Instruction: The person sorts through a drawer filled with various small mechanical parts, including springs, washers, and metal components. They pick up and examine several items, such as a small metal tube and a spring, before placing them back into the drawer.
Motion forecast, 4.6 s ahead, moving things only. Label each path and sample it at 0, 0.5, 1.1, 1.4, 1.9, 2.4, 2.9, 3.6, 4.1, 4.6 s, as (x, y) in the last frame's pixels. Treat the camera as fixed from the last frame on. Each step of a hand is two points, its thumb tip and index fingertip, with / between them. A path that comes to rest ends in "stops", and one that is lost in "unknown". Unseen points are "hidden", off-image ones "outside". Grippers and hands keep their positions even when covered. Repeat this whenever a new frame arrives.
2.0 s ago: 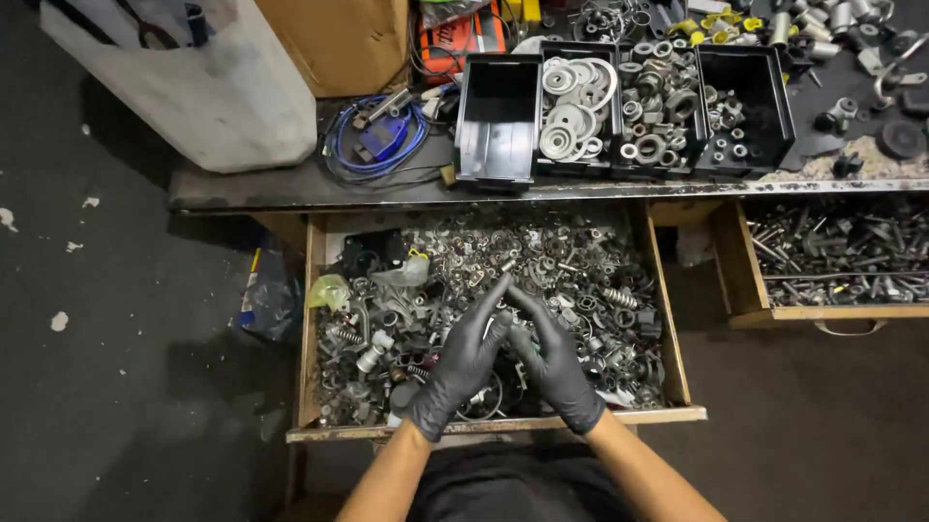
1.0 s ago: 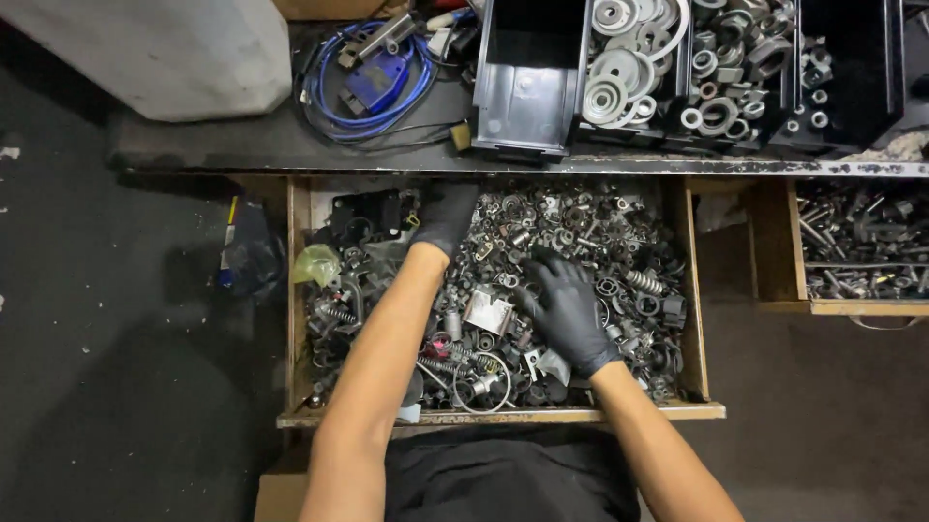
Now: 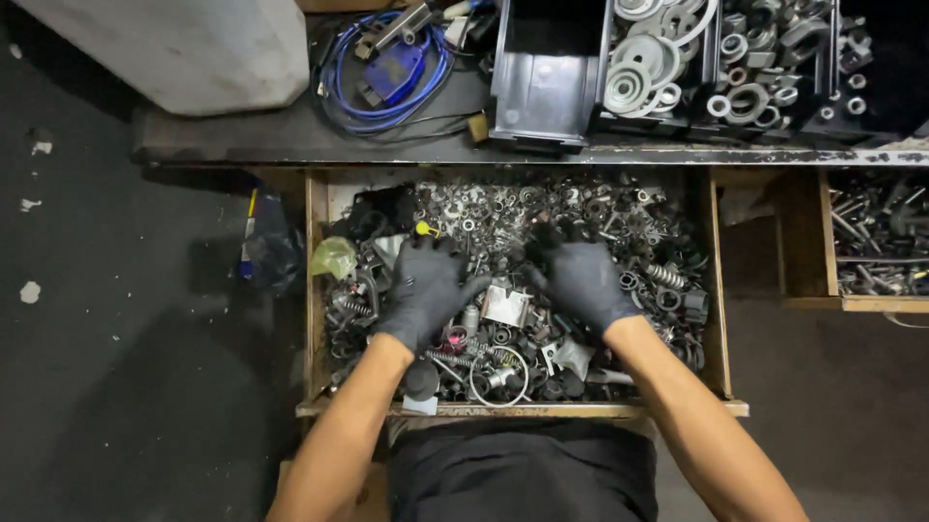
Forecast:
left hand: (487, 286)/(462, 268) (469, 274)/(457, 269) (420, 248)/(417, 270) (465, 230)/(467, 231) (460, 231)/(463, 223) (467, 238)/(467, 227) (465, 256)/(465, 249) (468, 235)/(467, 224) (541, 181)/(567, 214) (586, 248)/(589, 234)
right hand: (531, 277)/(546, 270) (491, 247)/(493, 246) (597, 234)/(585, 211) (522, 230)/(523, 223) (516, 232)/(516, 232) (525, 233)/(525, 231) (533, 232)/(531, 230) (586, 297)/(597, 274) (898, 294)/(915, 266) (763, 278)/(726, 244)

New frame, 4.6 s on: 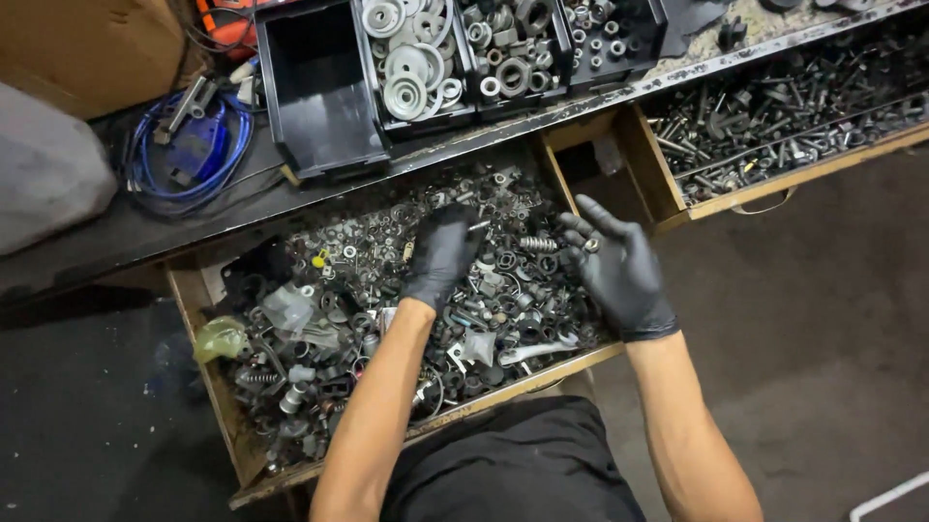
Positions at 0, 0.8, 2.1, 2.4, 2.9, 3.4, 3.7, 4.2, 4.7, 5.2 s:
left hand: (481, 243)/(477, 229) (447, 235)/(448, 219) (460, 317)/(447, 291) (463, 337)/(449, 298) (386, 297)/(380, 298) (368, 242)/(364, 242) (384, 220)/(383, 228) (376, 265)/(377, 264) (381, 252)/(386, 248) (372, 252)/(371, 237)
right hand: (612, 218)/(580, 198) (616, 121)/(600, 101) (472, 231)/(497, 230) (446, 246)/(458, 241) (441, 249)/(463, 237) (419, 209)/(418, 220) (416, 190)/(403, 206) (409, 234)/(412, 231) (400, 252)/(393, 245) (411, 48)/(387, 21)

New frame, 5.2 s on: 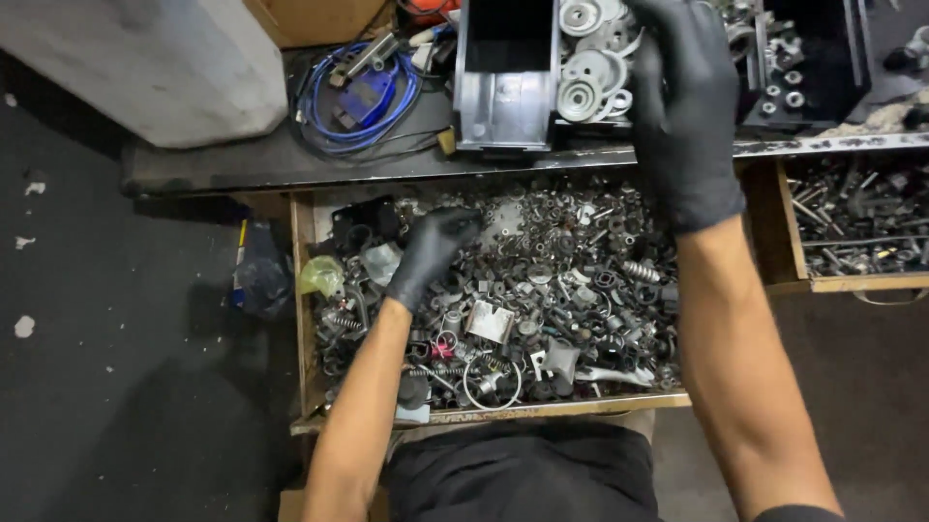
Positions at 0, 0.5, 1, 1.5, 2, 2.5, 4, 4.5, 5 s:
small dark nut: (478, 223) (480, 231) hidden hidden hidden (499, 258) hidden hidden hidden
left hand: (479, 229)/(480, 215) (475, 235)/(476, 221) (486, 237)/(485, 218) (470, 256)/(465, 243) (478, 246)/(480, 234) (500, 277)/(498, 251) (475, 218)/(476, 212) (449, 197)/(444, 205) (463, 204)/(462, 210)
right hand: (646, 42)/(628, 11) (577, 187)/(556, 171) (438, 268)/(425, 251) (448, 262)/(446, 264) (425, 271)/(419, 259) (509, 268)/(501, 245) (586, 280)/(568, 271) (579, 278)/(560, 270) (593, 276)/(572, 270)

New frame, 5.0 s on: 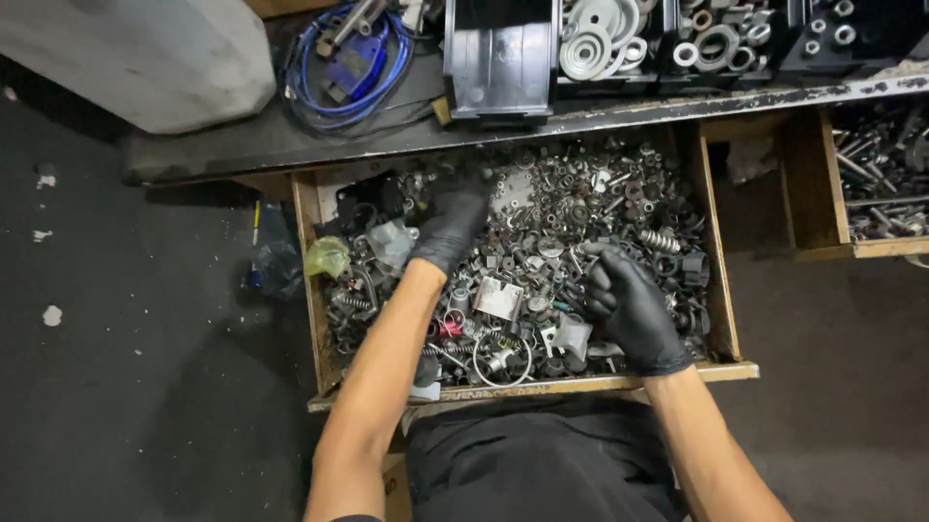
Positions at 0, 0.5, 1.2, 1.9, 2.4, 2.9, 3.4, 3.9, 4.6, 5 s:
dark steel flange nut: hidden hidden hidden hidden (619, 213) (638, 192) hidden hidden hidden hidden
left hand: (470, 181)/(469, 187) (489, 191)/(485, 188) (495, 174)/(492, 177) (507, 221)/(503, 220) (506, 214)/(500, 217) (596, 222)/(611, 201) (514, 222)/(519, 208) (475, 240)/(466, 225) (483, 281)/(471, 280) (484, 265)/(482, 252)
right hand: (606, 253)/(585, 247) (636, 232)/(582, 230) (605, 188)/(600, 232) (615, 204)/(603, 235) (629, 207)/(600, 223) (656, 197)/(623, 211) unknown

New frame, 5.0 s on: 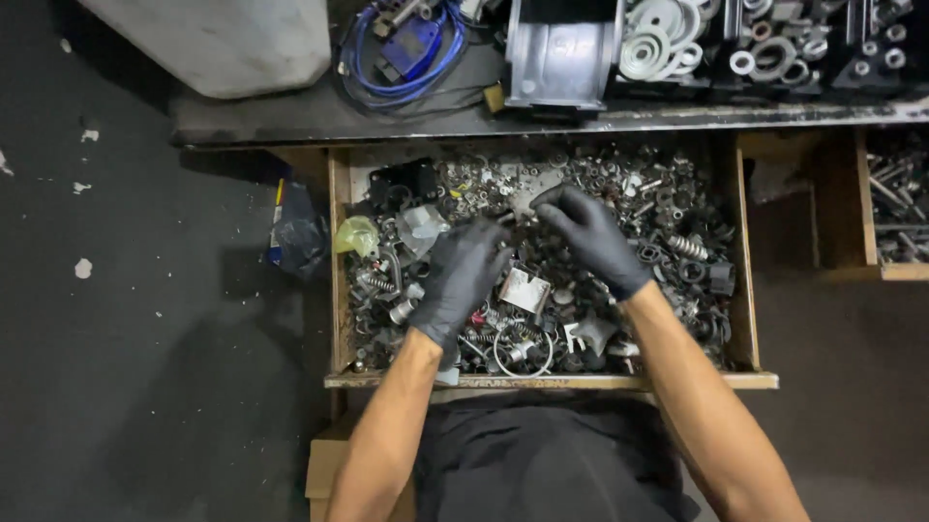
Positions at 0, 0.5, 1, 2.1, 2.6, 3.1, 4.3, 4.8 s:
small metal tube: (502, 219) (502, 219) (502, 219) (502, 219) (502, 219) (502, 219) (502, 219) (524, 203)
small silver nut: (534, 207) (564, 245) (570, 255) (660, 288) hidden hidden hidden hidden
left hand: (513, 253)/(511, 240) (554, 252)/(556, 246) (569, 262)/(564, 253) (631, 291)/(655, 276) (576, 269)/(578, 260) (510, 237)/(507, 215) (497, 279)/(491, 262) (495, 247)/(492, 235)
right hand: (536, 207)/(532, 202) (563, 253)/(563, 234) (576, 265)/(571, 246) (651, 295)/(655, 270) (922, 250)/outside (611, 239)/(602, 225) (567, 227)/(571, 213) (528, 230)/(532, 208)

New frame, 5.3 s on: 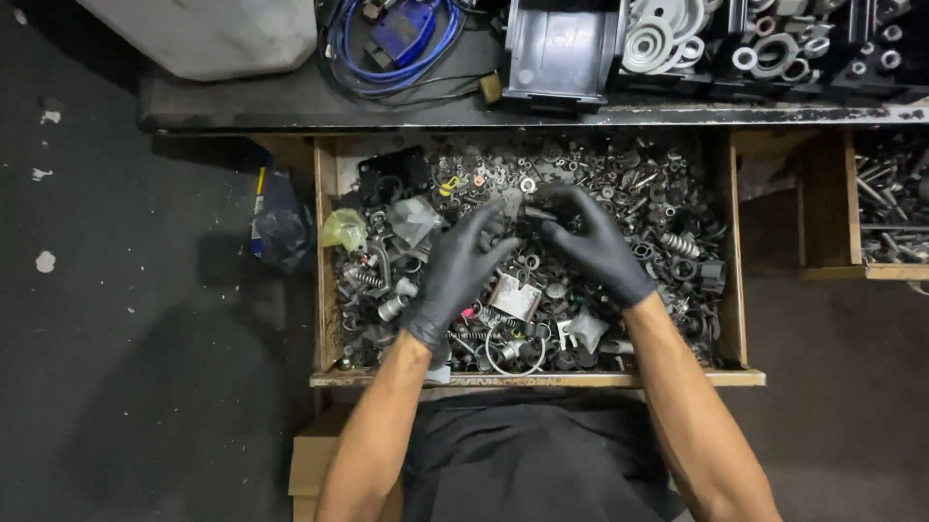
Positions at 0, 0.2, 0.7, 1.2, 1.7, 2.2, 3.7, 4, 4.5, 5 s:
small metal tube: (539, 213) (552, 245) (820, 235) hidden hidden hidden hidden hidden hidden hidden
small steel hex nut: hidden hidden hidden hidden hidden (585, 216) (675, 238) (644, 250) (604, 245) (620, 282)
short shiny metal bushing: hidden hidden hidden hidden hidden (650, 212) (648, 273) hidden hidden hidden
left hand: (516, 249)/(508, 213) (564, 266)/(558, 224) (609, 286)/(610, 232) (599, 288)/(604, 269) (556, 227)/(558, 223) (594, 228)/(593, 211) (669, 239)/(671, 232) (634, 248)/(638, 245) (609, 254)/(610, 241) (634, 298)/(630, 280)
right hand: (536, 239)/(535, 196) (561, 270)/(555, 211) (751, 231)/(758, 218) outside (596, 227)/(602, 221) (655, 220)/(651, 204) (673, 232)/(648, 239) outside (908, 203)/(913, 183) (621, 276)/(624, 266)

